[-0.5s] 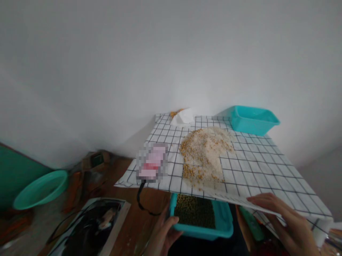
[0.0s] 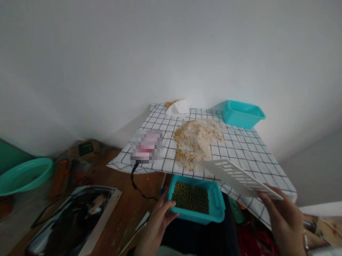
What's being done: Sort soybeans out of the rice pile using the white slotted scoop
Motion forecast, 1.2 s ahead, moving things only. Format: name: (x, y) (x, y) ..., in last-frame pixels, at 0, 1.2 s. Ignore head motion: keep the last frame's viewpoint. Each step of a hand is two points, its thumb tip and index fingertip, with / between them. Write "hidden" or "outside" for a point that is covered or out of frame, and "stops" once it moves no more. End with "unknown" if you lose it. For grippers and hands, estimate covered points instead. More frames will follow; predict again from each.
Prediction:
white slotted scoop: (238, 178) (240, 190)
teal tub of yellow and green beans: (196, 200) (190, 208)
left hand: (174, 203)/(173, 198) (163, 209)/(158, 204)
right hand: (259, 197)/(257, 190) (266, 198)/(261, 200)

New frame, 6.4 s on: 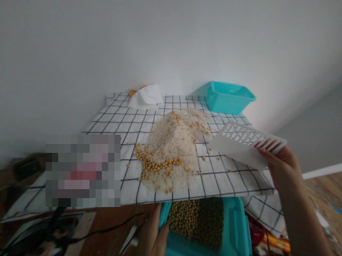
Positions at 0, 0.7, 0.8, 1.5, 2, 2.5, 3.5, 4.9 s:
white slotted scoop: (245, 144) (233, 144) (235, 147) (252, 176) (242, 161) (221, 175) (222, 176) hidden
teal tub of yellow and green beans: (202, 226) (203, 225) (202, 225) (206, 227) (205, 228) (181, 234) (174, 237) (170, 237)
left hand: (158, 217)/(160, 201) (160, 217)/(159, 200) (160, 216)/(159, 199) (163, 214)/(165, 193) (161, 218)/(164, 196) (133, 232)/(137, 208) (130, 245)/(131, 206) (128, 249)/(125, 211)
right hand: (257, 147)/(259, 142) (248, 141)/(245, 137) (250, 143)/(247, 139) (268, 174)/(267, 168) (260, 164)/(260, 162) (237, 178)/(236, 173) (236, 181)/(236, 177) unknown

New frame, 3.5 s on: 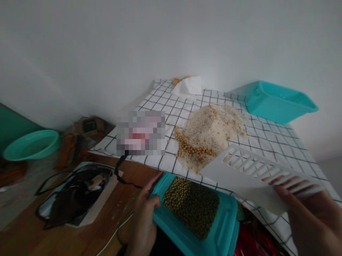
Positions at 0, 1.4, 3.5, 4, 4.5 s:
white slotted scoop: (256, 178) hidden (259, 168) (262, 174) (258, 181)

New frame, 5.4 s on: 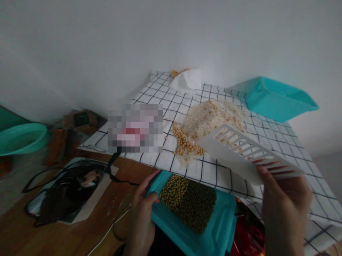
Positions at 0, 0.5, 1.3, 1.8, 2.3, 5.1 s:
white slotted scoop: (244, 154) (241, 160) (259, 177) (261, 183) (254, 189) hidden
right hand: (258, 165)/(259, 163) (256, 169)/(258, 167) (273, 186)/(274, 184) (275, 195)/(276, 188) (259, 197)/(258, 193) unknown

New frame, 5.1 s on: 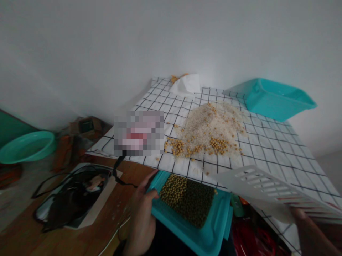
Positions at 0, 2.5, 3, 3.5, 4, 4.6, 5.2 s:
white slotted scoop: hidden hidden hidden hidden (200, 169) (215, 186) (227, 138)
teal tub of yellow and green beans: (190, 206) (191, 208) (191, 210) (192, 208) (180, 207) (176, 204) (178, 201)
left hand: (160, 193)/(159, 170) (148, 181)/(150, 177) (141, 200)/(148, 205) (160, 186)/(158, 173) (147, 196)/(147, 173) (144, 194)/(139, 173) (149, 185)/(144, 168)

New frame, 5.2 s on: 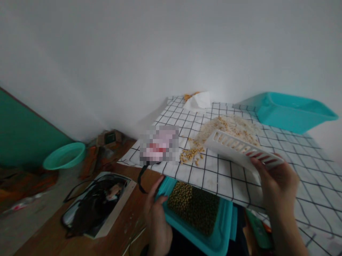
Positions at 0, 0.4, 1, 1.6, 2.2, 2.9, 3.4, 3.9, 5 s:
white slotted scoop: (240, 150) (263, 154) (303, 166) (317, 208) (286, 197) (249, 150) (267, 147) (273, 153) (276, 148)
teal tub of yellow and green beans: (195, 212) (196, 213) (200, 214) (218, 218) (219, 220) (217, 220) stops
left hand: (168, 194)/(163, 177) (171, 197)/(169, 185) (173, 198)/(170, 181) (189, 205)/(183, 182) (186, 207)/(183, 185) (187, 203)/(183, 181) stops
right hand: (250, 159)/(253, 157) (279, 163)/(285, 162) (322, 184)/(340, 186) outside (305, 210)/(306, 203) (268, 157)/(269, 154) (285, 157)/(287, 154) (292, 163)/(294, 159) (295, 161)/(301, 156)

